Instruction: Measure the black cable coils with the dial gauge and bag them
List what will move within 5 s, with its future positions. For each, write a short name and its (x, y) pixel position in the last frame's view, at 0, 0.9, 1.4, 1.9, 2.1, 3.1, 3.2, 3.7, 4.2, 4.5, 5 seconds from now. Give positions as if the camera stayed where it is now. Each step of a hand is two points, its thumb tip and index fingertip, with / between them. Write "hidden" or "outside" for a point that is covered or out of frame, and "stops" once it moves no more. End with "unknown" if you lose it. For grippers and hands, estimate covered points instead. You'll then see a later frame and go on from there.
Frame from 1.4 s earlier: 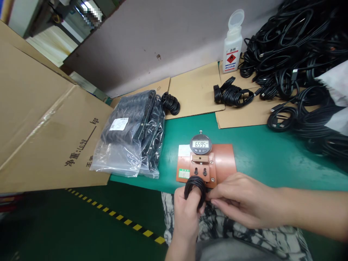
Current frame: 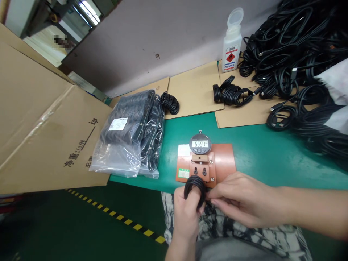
black cable coil: (195, 189) (195, 189) (195, 189) (195, 189) (195, 189) (211, 217) (211, 211) (212, 206) (212, 209) (213, 210) (213, 227)
left hand: (200, 182)/(199, 208) (199, 182)/(199, 208) (198, 182)/(199, 206) (198, 182)/(198, 208) (199, 182)/(198, 207) (211, 225)/(217, 212) (208, 228)/(222, 216) (204, 210)/(210, 198) (206, 203)/(211, 194) (206, 205)/(210, 199) (214, 212)/(213, 211)
right hand: (216, 202)/(211, 207) (217, 203)/(211, 207) (218, 202)/(211, 206) (217, 201)/(211, 204) (217, 202)/(211, 205) (221, 228)/(214, 210) (220, 217)/(211, 205) (217, 210)/(222, 210) (219, 213)/(222, 218) (220, 210)/(228, 223) (215, 211)/(216, 216)

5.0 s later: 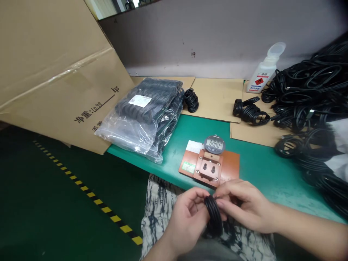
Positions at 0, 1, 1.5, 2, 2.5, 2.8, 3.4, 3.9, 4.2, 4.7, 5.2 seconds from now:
black cable coil: (213, 215) (233, 236) (225, 228) (216, 215) (217, 209) (216, 207) (214, 205) (215, 203) stops
left hand: (217, 203)/(214, 203) (225, 230)/(216, 234) (214, 226)/(210, 235) (201, 211)/(201, 220) (202, 207)/(203, 213) (199, 201)/(203, 207) (197, 198)/(205, 199) (198, 195)/(205, 199) stops
right hand: (218, 203)/(218, 207) (222, 203)/(228, 208) (223, 216)/(205, 207) (220, 213)/(200, 199) (220, 206)/(204, 197) (221, 201)/(202, 193) (222, 199)/(203, 191) (223, 196)/(203, 189) (224, 195)/(204, 188) stops

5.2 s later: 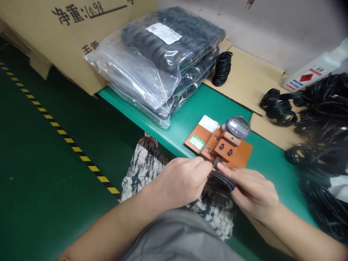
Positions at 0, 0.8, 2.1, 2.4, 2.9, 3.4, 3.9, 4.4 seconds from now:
black cable coil: (221, 181) (222, 181) (213, 185) (210, 192) (207, 195) (208, 174) (244, 71) (243, 75)
left hand: (204, 170)/(206, 178) (203, 170)/(205, 178) (197, 186)/(216, 174) (209, 203)/(219, 176) (199, 195)/(215, 199) unknown
right hand: (229, 177)/(216, 167) (229, 177)/(217, 166) (223, 194)/(227, 198) (223, 187)/(224, 196) (217, 190)/(226, 198) (238, 181)/(228, 182) (234, 179)/(229, 190) (227, 178)/(222, 186)

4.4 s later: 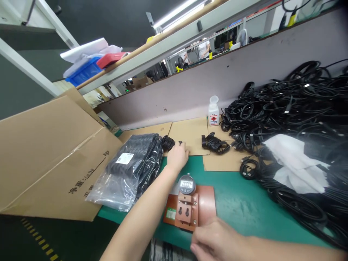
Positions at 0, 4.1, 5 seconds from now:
black cable coil: (181, 144) (169, 155) (169, 155)
black cable coil: (204, 142) (192, 260) (198, 248)
left hand: (189, 147)/(187, 144) (179, 258)/outside (183, 245)/outside
right hand: (195, 246)/(198, 257) (188, 260)/(178, 260) (199, 241)/(178, 236)

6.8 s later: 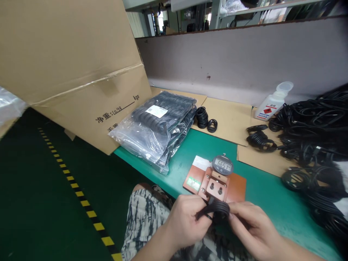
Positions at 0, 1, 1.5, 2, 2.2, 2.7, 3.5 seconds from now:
black cable coil: (217, 210) (217, 210) (217, 219) (216, 226) (216, 226) (219, 223) (228, 252)
left hand: (207, 211)/(198, 219) (208, 211)/(198, 219) (206, 221)/(201, 232) (214, 237)/(217, 219) (215, 231)/(217, 228) (236, 239)/(224, 224) (255, 258)/(240, 243)
right hand: (229, 212)/(221, 222) (230, 213)/(225, 225) (230, 225)/(223, 227) (225, 230)/(225, 238) (226, 229)/(224, 235) (229, 222)/(223, 234) (236, 251)/(226, 246)

